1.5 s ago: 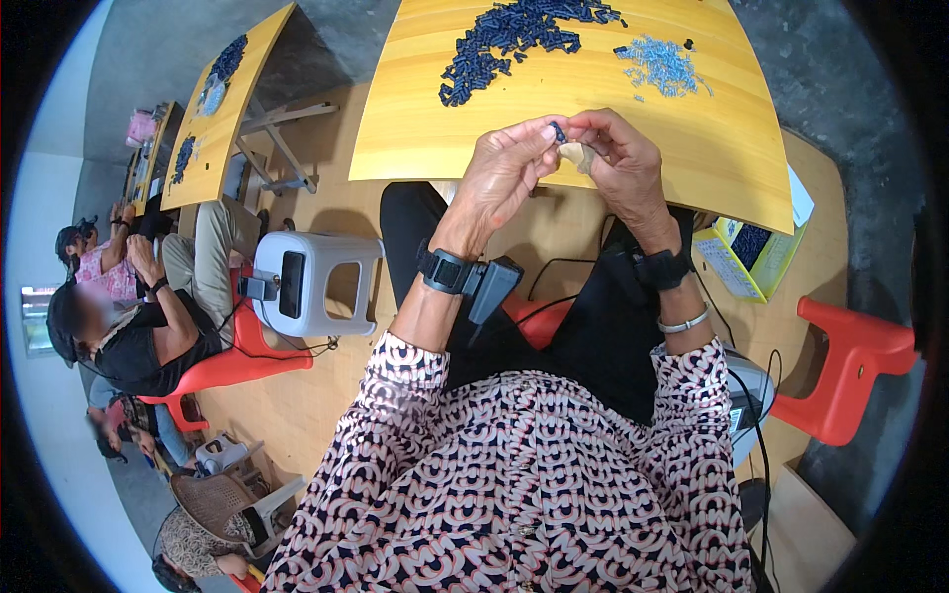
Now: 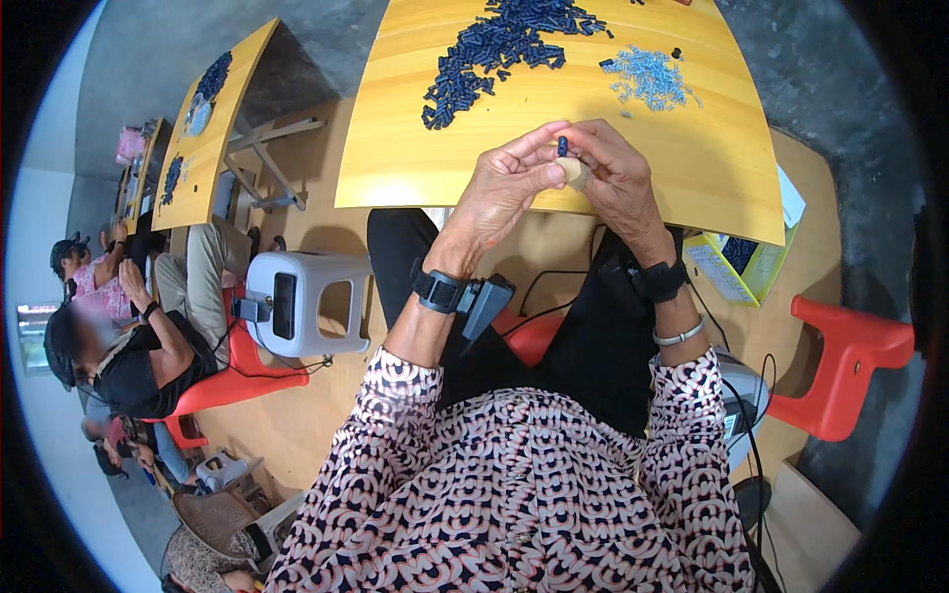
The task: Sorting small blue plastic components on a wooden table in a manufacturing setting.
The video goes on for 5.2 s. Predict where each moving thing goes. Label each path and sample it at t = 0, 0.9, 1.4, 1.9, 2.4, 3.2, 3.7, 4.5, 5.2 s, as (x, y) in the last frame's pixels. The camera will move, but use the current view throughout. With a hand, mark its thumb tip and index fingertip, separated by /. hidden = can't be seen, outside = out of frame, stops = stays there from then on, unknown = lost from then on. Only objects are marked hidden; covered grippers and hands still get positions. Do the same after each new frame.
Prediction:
small dark blue plastic component: (562, 147) (567, 148) (567, 149) (568, 151) (568, 152) (565, 145) (760, 153) hidden hidden
left hand: (562, 170)/(565, 130) (567, 167)/(567, 136) (564, 169)/(563, 139) (563, 168)/(566, 142) (563, 168)/(568, 145) (565, 169)/(564, 127) (542, 147)/(554, 128) (543, 144)/(556, 127) (552, 149)/(566, 128)
right hand: (563, 164)/(564, 135) (570, 168)/(569, 138) (572, 167)/(568, 139) (571, 170)/(568, 141) (573, 170)/(568, 142) (583, 161)/(569, 132) (759, 175)/(769, 153) (766, 134)/(763, 116) (622, 52)/(621, 54)

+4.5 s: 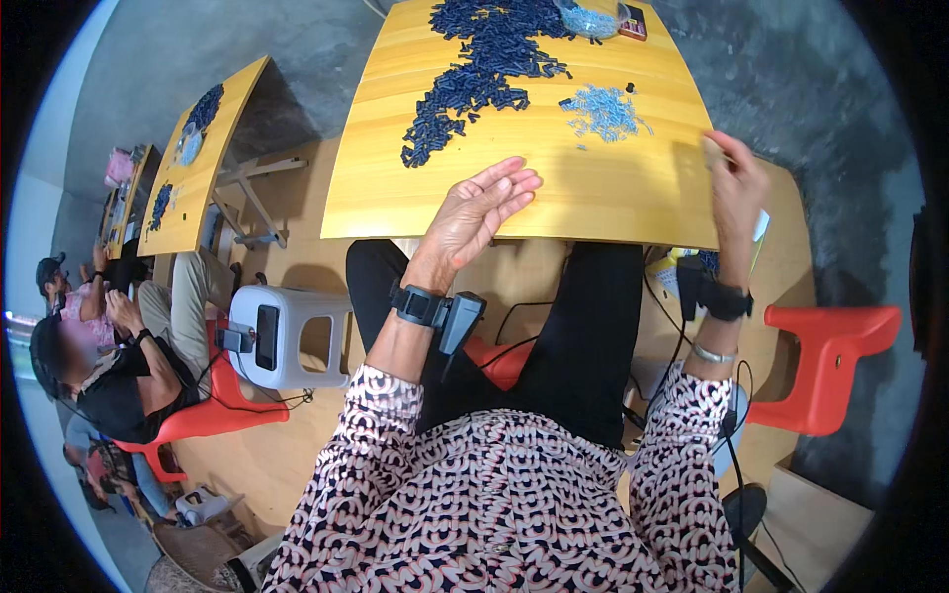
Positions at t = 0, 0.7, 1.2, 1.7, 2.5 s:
small dark blue plastic component: (566, 102) hidden hidden (522, 133) (506, 175)
right hand: (714, 152)/(711, 136) (582, 91)/(581, 93) (576, 94)/(578, 93) (542, 139)/(538, 123) (525, 182)/(523, 159)

